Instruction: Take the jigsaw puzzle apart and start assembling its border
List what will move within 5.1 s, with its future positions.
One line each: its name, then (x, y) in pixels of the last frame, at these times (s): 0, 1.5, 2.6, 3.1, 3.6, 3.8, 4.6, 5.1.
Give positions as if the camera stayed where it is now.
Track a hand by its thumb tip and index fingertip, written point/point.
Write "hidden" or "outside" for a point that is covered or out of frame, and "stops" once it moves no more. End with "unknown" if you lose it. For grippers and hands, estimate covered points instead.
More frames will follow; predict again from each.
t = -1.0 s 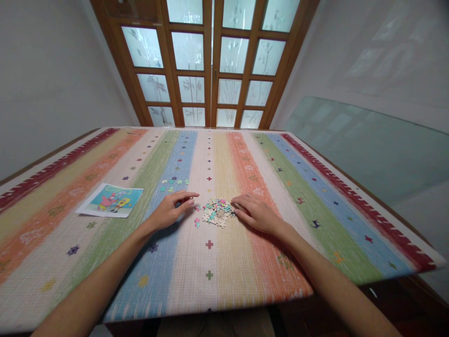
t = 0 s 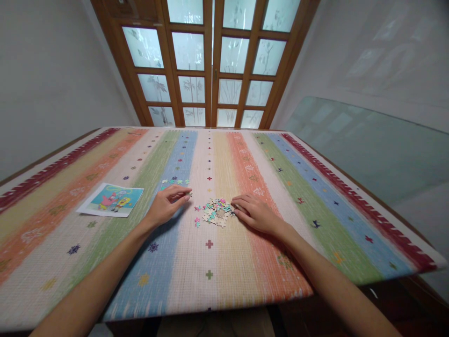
small turquoise jigsaw piece: (190, 193) (179, 189) stops
left hand: (189, 198)/(192, 194) (184, 208)/(185, 206) (179, 199)/(178, 193) (200, 212)/(202, 210) (206, 221)/(206, 223) (204, 219)/(207, 221) (214, 225)/(216, 224) (210, 221)/(212, 218)
right hand: (235, 211)/(230, 209) (235, 212)/(230, 209) (235, 212)/(230, 209) (236, 211)/(229, 208) (225, 223)/(220, 220) (218, 230)/(217, 225) (226, 219)/(225, 224) (230, 220)/(226, 223)

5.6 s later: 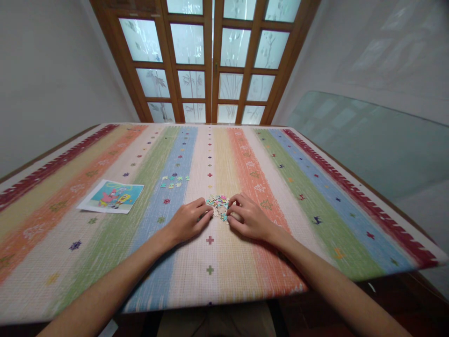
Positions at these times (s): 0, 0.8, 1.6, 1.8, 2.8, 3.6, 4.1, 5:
small turquoise jigsaw piece: hidden (213, 211) (201, 198) (196, 193) (187, 186) stops
left hand: (211, 213)/(214, 215) (211, 211)/(214, 213) (199, 197)/(201, 197) (198, 197)/(196, 194) (190, 195)/(192, 196) (190, 199)/(187, 195) (191, 201)/(192, 191) (209, 212)/(210, 212)

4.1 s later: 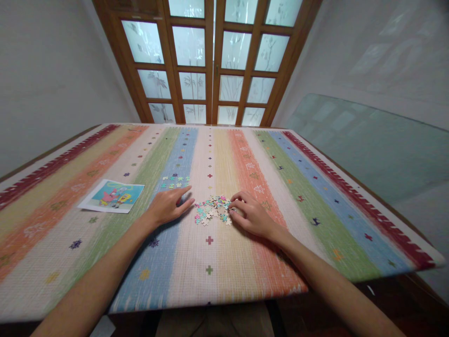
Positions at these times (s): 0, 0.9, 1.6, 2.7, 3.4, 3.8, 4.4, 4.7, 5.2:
small turquoise jigsaw piece: hidden hidden (209, 209) (196, 199) (163, 191) stops
left hand: (191, 201)/(192, 191) (209, 212)/(209, 213) (208, 212)/(208, 211) (195, 197)/(196, 198) (162, 189)/(163, 191) (161, 191)/(161, 192) (187, 200)/(187, 199) (201, 224)/(208, 219) (205, 225)/(208, 224)

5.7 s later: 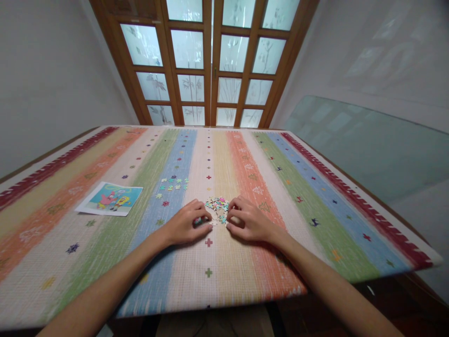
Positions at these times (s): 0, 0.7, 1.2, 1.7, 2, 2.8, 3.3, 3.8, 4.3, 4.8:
small turquoise jigsaw piece: hidden hidden hidden hidden (210, 212) (205, 207) (197, 203) (171, 192) (169, 195) (169, 196)
left hand: (210, 227)/(210, 226) (216, 229)/(213, 232) (211, 218)/(215, 216) (212, 218)/(211, 221) (208, 214)/(207, 215) (206, 211)/(205, 204) (203, 208)/(204, 201) (179, 195)/(176, 190) (172, 198)/(170, 193) (191, 199)/(190, 193)
right hand: (229, 223)/(230, 224) (232, 219)/(233, 226) (233, 215)/(230, 215) (230, 216)/(225, 218) (230, 217)/(224, 217) (232, 218)/(229, 220) (233, 219)/(228, 219) (234, 218)/(233, 223) (233, 219)/(231, 224) (231, 216)/(225, 201)

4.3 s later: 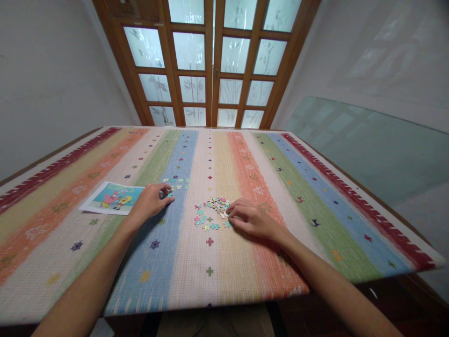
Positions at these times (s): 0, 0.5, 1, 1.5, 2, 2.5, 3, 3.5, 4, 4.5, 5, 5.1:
small turquoise jigsaw piece: hidden (227, 208) (227, 210) (226, 210) (216, 205) (195, 195) (179, 195) stops
left hand: (173, 198)/(171, 193) (193, 199)/(192, 193) (225, 219)/(226, 208) (223, 215)/(224, 210) (215, 209)/(211, 206) (191, 195)/(190, 194) (176, 196)/(178, 195) (177, 193)/(181, 192) (217, 225)/(223, 223) stops
right hand: (234, 219)/(231, 224) (232, 216)/(226, 200) (231, 215)/(236, 193) (228, 217)/(232, 201) (231, 213)/(235, 197) (241, 205)/(235, 202) (240, 207)/(234, 207) (239, 207)/(234, 209) stops

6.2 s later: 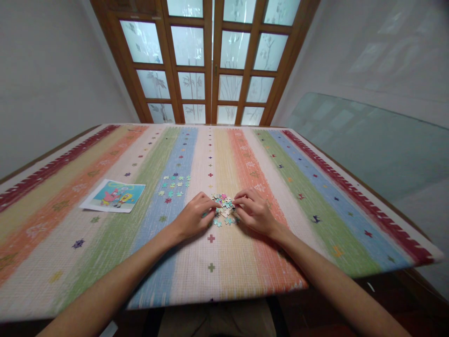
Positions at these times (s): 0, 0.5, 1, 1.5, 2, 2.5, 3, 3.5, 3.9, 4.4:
small turquoise jigsaw piece: hidden hidden hidden hidden hidden (212, 209) (204, 200) (188, 191) stops
left hand: (215, 211)/(222, 210) (216, 218)/(215, 219) (217, 214)/(222, 212) (213, 213)/(213, 205) (206, 208)/(211, 208) (214, 215)/(212, 215) (201, 202)/(207, 201) (186, 194)/(186, 195) (190, 193)/(186, 195) (180, 194)/(180, 193)

